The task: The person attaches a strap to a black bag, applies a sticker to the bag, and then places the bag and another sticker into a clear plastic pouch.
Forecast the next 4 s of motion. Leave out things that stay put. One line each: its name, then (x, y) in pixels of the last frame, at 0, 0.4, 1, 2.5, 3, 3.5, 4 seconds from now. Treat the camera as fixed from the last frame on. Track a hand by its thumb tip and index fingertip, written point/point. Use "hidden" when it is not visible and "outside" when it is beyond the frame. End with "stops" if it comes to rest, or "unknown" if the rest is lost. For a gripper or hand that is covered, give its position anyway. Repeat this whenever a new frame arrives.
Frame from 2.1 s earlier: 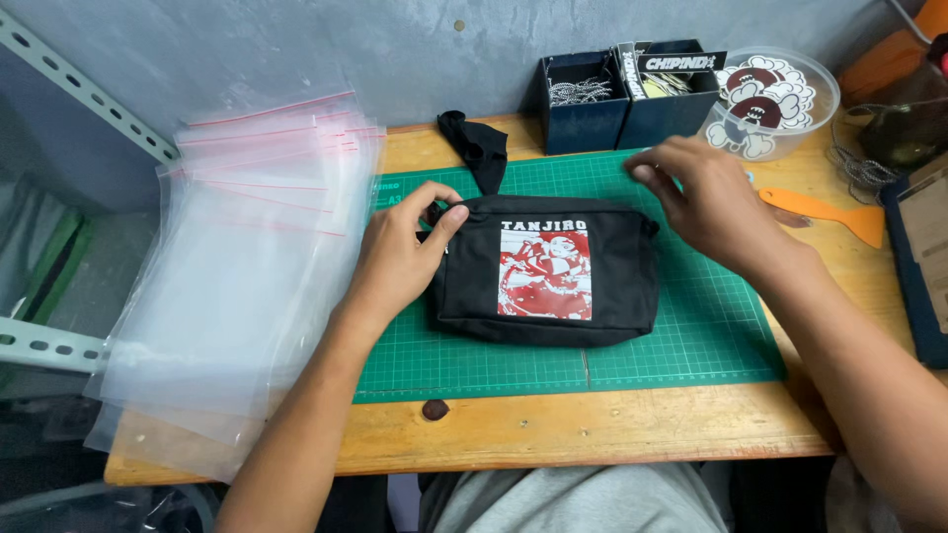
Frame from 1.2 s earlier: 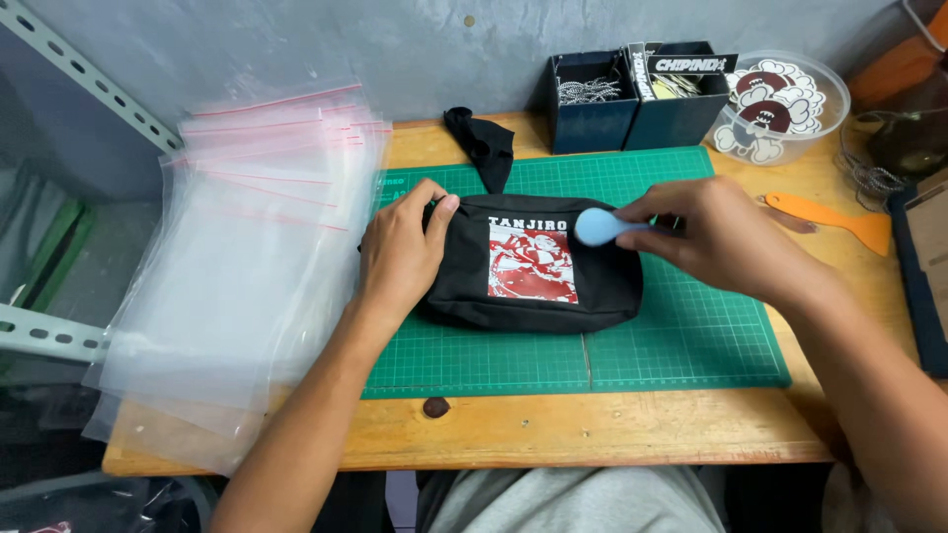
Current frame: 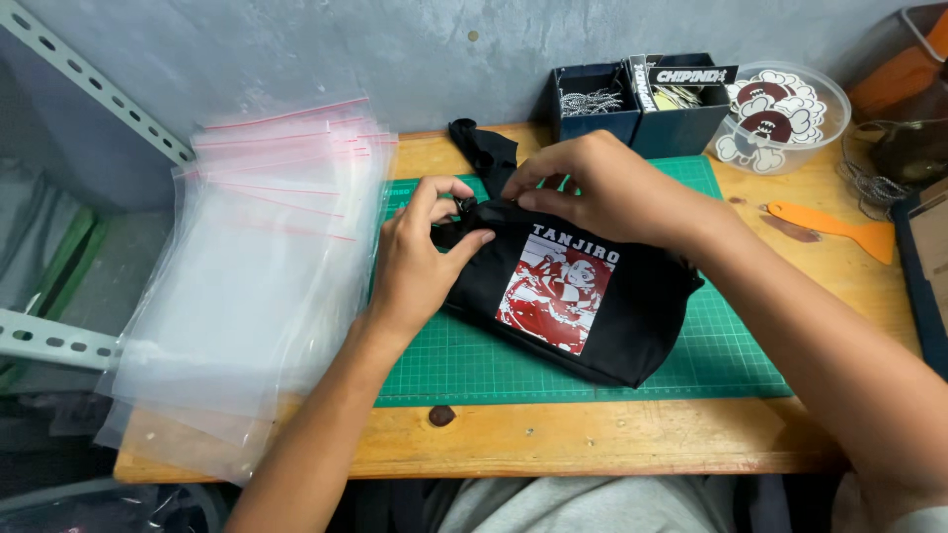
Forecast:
black bag with Tanjiro print: (563, 293) (554, 294) (550, 297) (521, 314) (525, 331) (541, 275) (545, 310)
light blue brush: (685, 202) (724, 223) stops
left hand: (490, 234)/(467, 196) (485, 237)/(461, 194) (487, 241)/(460, 193) (484, 231)/(486, 228) (492, 214)/(513, 221) (471, 194)/(464, 179) (479, 207)/(497, 210)
right hand: (521, 202)/(506, 192) (504, 202)/(483, 205) (471, 202)/(486, 209) (614, 251)/(649, 278) (559, 270)/(559, 294) (590, 197)/(552, 220) (568, 237)/(552, 228)

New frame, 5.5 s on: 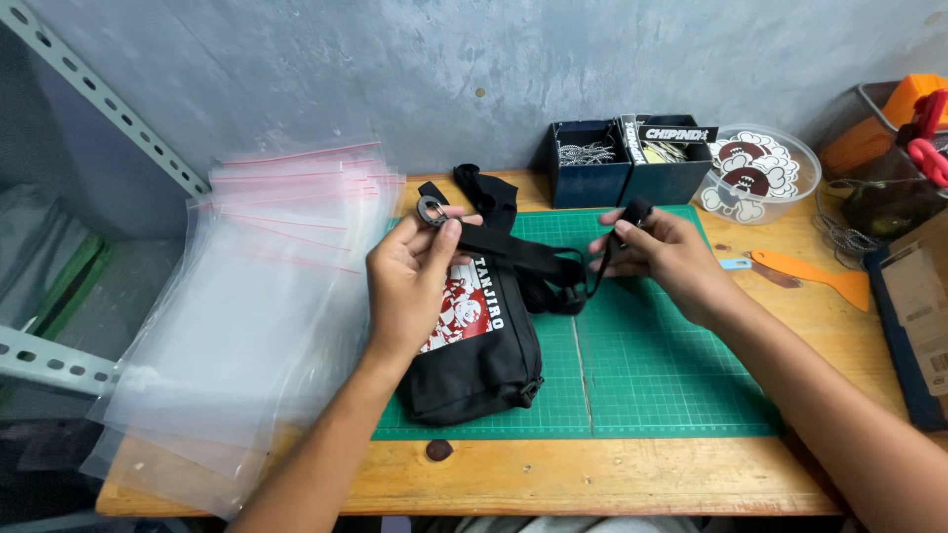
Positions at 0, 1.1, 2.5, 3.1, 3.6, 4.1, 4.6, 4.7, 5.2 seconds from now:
black shoulder strap: (536, 264) (476, 204) (504, 237) (511, 217) (532, 176) (518, 174) (543, 243) (553, 232) (554, 243)
left hand: (453, 222)/(464, 212) (302, 198)/(288, 168) (426, 210)/(441, 232) (363, 212)/(358, 210) (302, 178)/(320, 177) (229, 171)/(257, 188) (331, 173)/(342, 155) (389, 193)/(390, 152) (582, 322)/(567, 293)
right hand: (617, 225)/(603, 222) (625, 281)/(613, 265) (620, 269)/(607, 200) (680, 216)/(665, 176) (762, 139)/(738, 143) (764, 134)/(741, 147) (703, 189)/(685, 197) (689, 198)/(670, 207) (635, 234)/(625, 235)

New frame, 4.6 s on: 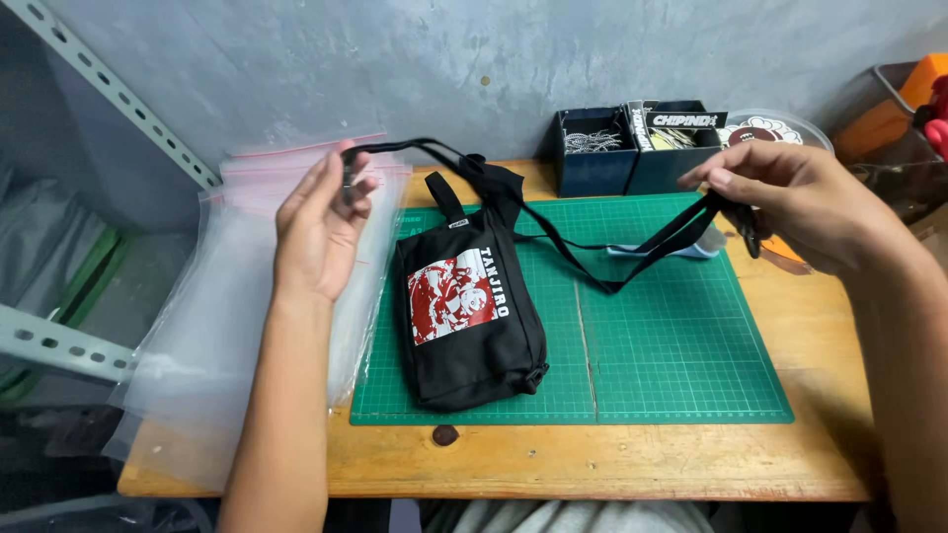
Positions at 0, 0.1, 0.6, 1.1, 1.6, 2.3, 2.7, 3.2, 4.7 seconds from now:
black bag with Tanjiro print: (468, 309) (468, 309) (468, 309) (468, 309) (468, 309) (468, 309) (468, 309) (472, 290) (474, 295)
left hand: (338, 163)/(348, 146) (395, 182)/(395, 142) (587, 308)/(571, 279) (578, 284)/(568, 285) (556, 277)/(543, 316) (554, 287)/(549, 304) (551, 297)/(533, 309) (542, 366)/(539, 368) (564, 353)/(570, 361)
right hand: (711, 174)/(692, 183) (696, 184)/(677, 193) (641, 220)/(630, 222) (591, 270)/(576, 253) (570, 308)/(576, 290) (571, 308)/(573, 294) (579, 298)/(581, 284) (604, 327)/(598, 320) (581, 366)/(564, 355)

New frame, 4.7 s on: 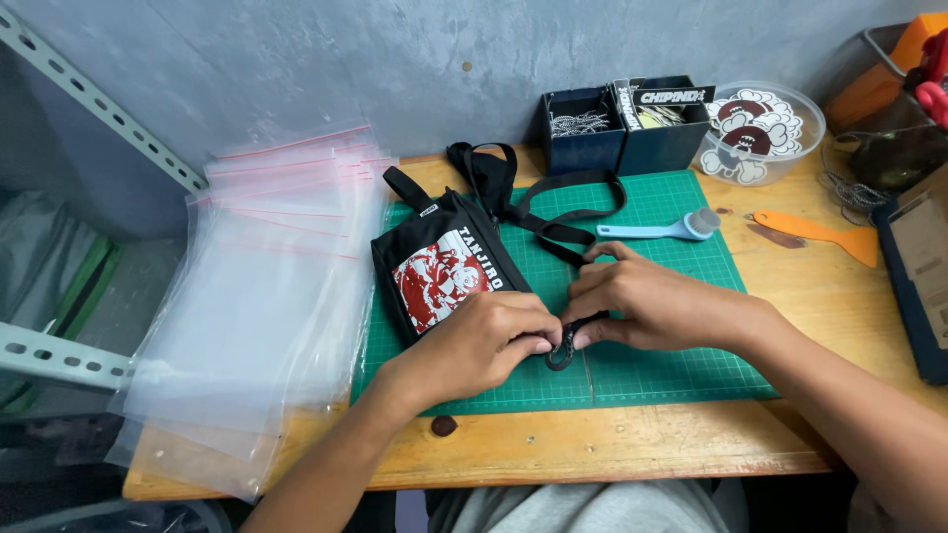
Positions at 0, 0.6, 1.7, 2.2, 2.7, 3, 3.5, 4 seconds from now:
black bag with Tanjiro print: (455, 287) (466, 284) (465, 303) (525, 318) stops
black shoulder strap: (545, 225) (553, 220) (557, 232) (564, 240) (557, 227) (559, 190) (515, 195) (518, 193)
left hand: (551, 340)/(558, 347) (554, 325)/(571, 340) (580, 370)/(574, 362) (529, 259)/(545, 218) (491, 214)/(501, 187) (398, 165)/(409, 145) (308, 214)/(329, 193) (346, 201)/(351, 205)
right hand: (570, 351)/(553, 342) (576, 311)/(575, 306) (597, 257)/(656, 288) (606, 277)/(583, 257) (610, 256)/(590, 243) (627, 232)/(630, 239) (670, 202)/(667, 225) (692, 194)/(679, 207)

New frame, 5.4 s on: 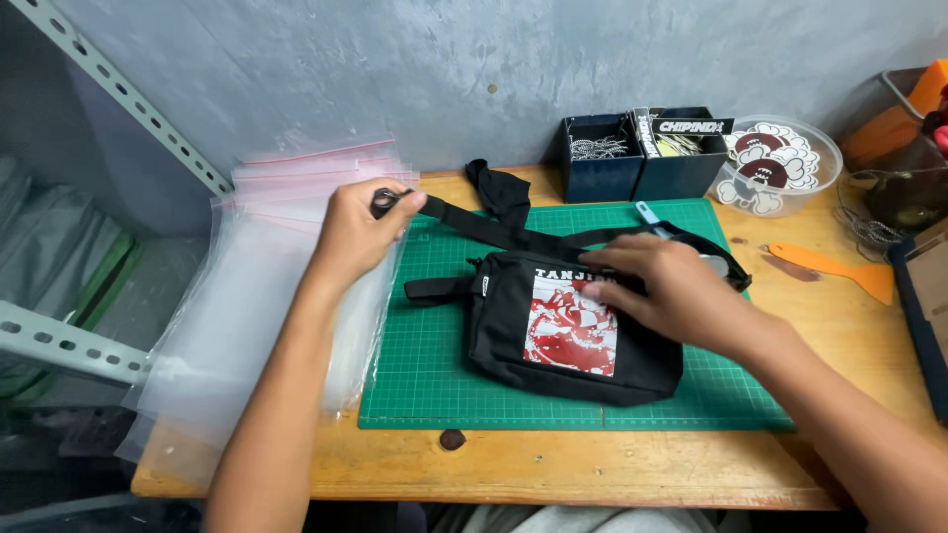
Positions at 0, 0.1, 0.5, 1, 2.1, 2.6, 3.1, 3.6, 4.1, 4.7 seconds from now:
black bag with Tanjiro print: (573, 329) (559, 353) (556, 354) (556, 354) (556, 354) (556, 345) (557, 337) (554, 331) (547, 339) (549, 361)
black shoulder strap: (541, 243) (554, 246) (646, 234) (638, 225) (634, 218) (632, 218) (635, 217) stops
left hand: (421, 197)/(417, 204) (447, 202)/(440, 208) (522, 232)/(514, 241) (462, 199)/(468, 248) (449, 260)/(442, 287) (480, 257)/(481, 260) (484, 240)/(481, 239) (482, 231)/(479, 228) (475, 245)/(473, 227) (448, 262)/(450, 284)
right hand: (590, 291)/(581, 262) (571, 309)/(560, 287) (512, 254)/(504, 230) (494, 231)/(501, 222) (484, 241)/(486, 235) (478, 247)/(468, 231) (488, 233)/(476, 218) (498, 228)/(485, 216) (494, 235)/(490, 226) (495, 270)/(492, 249)

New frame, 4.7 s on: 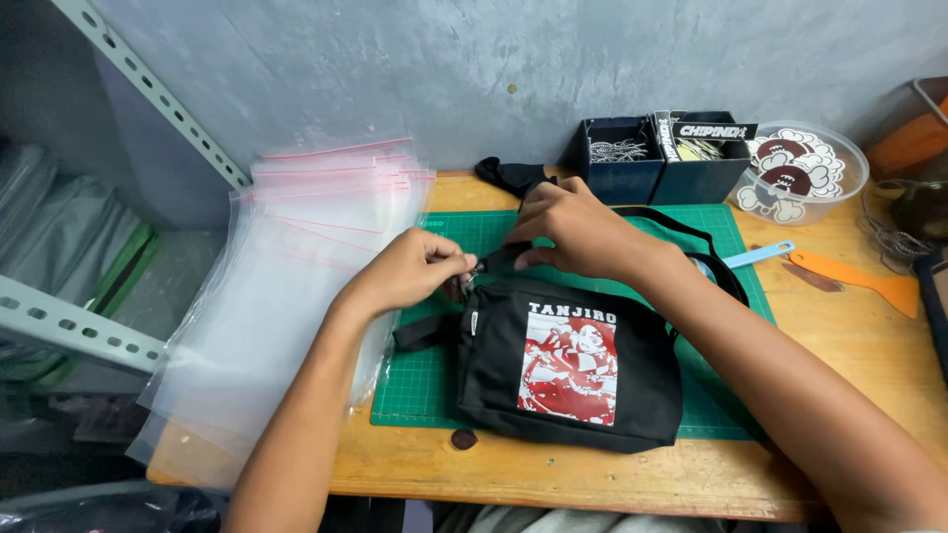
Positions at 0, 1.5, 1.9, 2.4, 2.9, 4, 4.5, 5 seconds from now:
black shoulder strap: (667, 222) (511, 203) (494, 206) (528, 250) (522, 251) (525, 265) (526, 262) (536, 265)
left hand: (468, 262)/(469, 284) (450, 243)/(438, 199) (515, 262)/(531, 252) (507, 279)/(490, 265) (486, 261)/(467, 265) (505, 263)/(508, 266) (500, 266)/(512, 259) (497, 257)/(519, 255)
right hand: (514, 271)/(512, 250) (555, 237)/(561, 223) (532, 245)/(533, 260) (546, 250)/(547, 240) (570, 264)/(573, 255) (547, 267)/(549, 262) (551, 266)/(540, 257) (570, 269)/(576, 263)

